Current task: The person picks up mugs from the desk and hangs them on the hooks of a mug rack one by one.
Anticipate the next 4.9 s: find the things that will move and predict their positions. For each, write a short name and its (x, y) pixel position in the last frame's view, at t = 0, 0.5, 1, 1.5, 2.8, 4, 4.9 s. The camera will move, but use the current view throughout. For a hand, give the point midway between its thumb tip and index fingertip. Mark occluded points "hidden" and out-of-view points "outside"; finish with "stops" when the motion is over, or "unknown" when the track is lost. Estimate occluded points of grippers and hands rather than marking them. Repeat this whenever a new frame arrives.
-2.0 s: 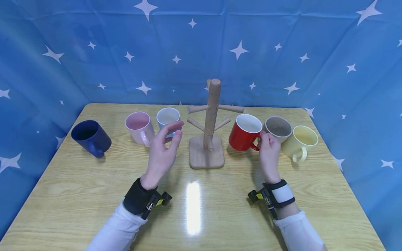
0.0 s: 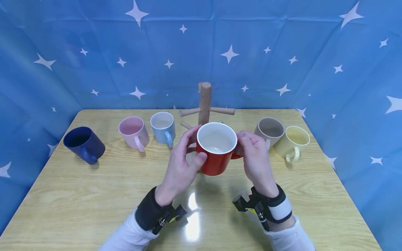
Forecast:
red mug: (216, 148) (207, 149) (203, 150) (201, 150) (177, 142) (155, 134) (152, 127)
left hand: (203, 137) (209, 142) (205, 143) (203, 143) (179, 133) (154, 123) (147, 116)
right hand: (233, 137) (225, 141) (221, 143) (220, 146) (231, 107) (203, 89) (211, 87)

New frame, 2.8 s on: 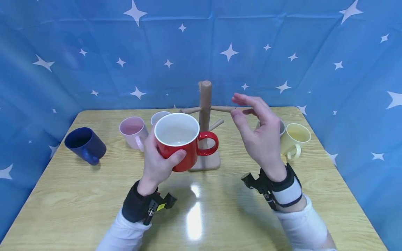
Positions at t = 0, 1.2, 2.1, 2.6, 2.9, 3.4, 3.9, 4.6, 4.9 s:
red mug: (178, 142) (156, 134) (153, 127) (165, 129) (172, 131) (175, 133) (178, 134) stops
left hand: (180, 132) (155, 123) (148, 115) (159, 118) (166, 121) (168, 121) (170, 121) (172, 123) (173, 123)
right hand: (231, 106) (204, 88) (211, 86) stops

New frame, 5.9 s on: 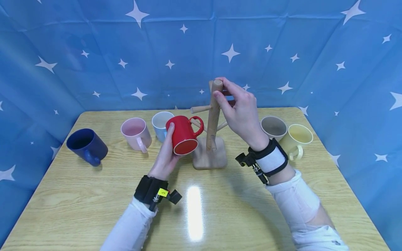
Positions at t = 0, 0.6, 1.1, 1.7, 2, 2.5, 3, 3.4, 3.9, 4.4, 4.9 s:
red mug: (183, 135) (187, 137) (189, 138) (191, 140) (192, 140) (194, 140) (195, 139) (195, 137) stops
left hand: (177, 125) (182, 129) (183, 130) (186, 132) stops

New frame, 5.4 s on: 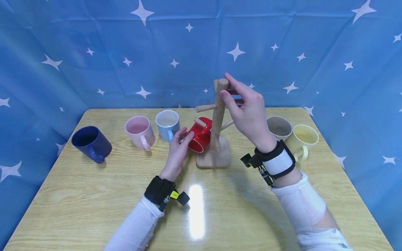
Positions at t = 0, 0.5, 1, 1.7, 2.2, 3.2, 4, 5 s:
light blue mug: (168, 125) (168, 125) (168, 125) (168, 125) (168, 126) (166, 130) (167, 128) (190, 135)
left hand: (188, 130) (182, 124) (173, 126) (167, 132) (171, 135) (160, 134) (147, 133) (164, 139)
right hand: (222, 85) (237, 96) (244, 108) (245, 114) (242, 117) (239, 118) (235, 123) (212, 131)

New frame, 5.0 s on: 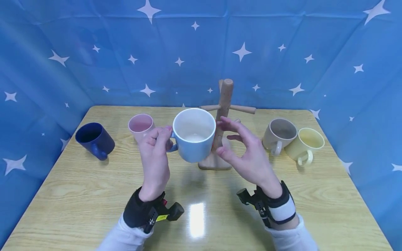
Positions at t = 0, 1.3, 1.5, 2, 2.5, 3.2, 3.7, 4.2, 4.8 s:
light blue mug: (194, 135) (218, 142) (220, 142) (225, 143) (228, 141) (236, 141) (257, 138) (275, 129) (292, 121)
left hand: (168, 138) (191, 144) (193, 144) (199, 146) (203, 144) (200, 135) (195, 116) (208, 90) (227, 81)
right hand: (216, 131) (214, 142) (215, 141) (219, 138) (222, 137) (228, 134) (251, 129) unknown

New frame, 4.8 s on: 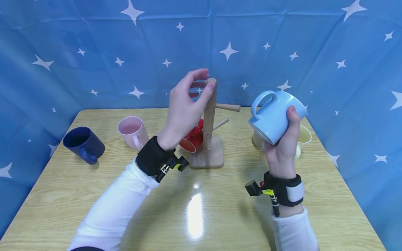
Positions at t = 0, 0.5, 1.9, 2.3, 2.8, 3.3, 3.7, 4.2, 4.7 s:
light blue mug: (276, 117) (266, 118) (241, 127) (239, 129) (235, 131) (234, 131) (230, 132) (227, 133) (225, 134)
right hand: (287, 106) (275, 107) (249, 115) (247, 117) (244, 120) (241, 122) (233, 124) (229, 125) (226, 126)

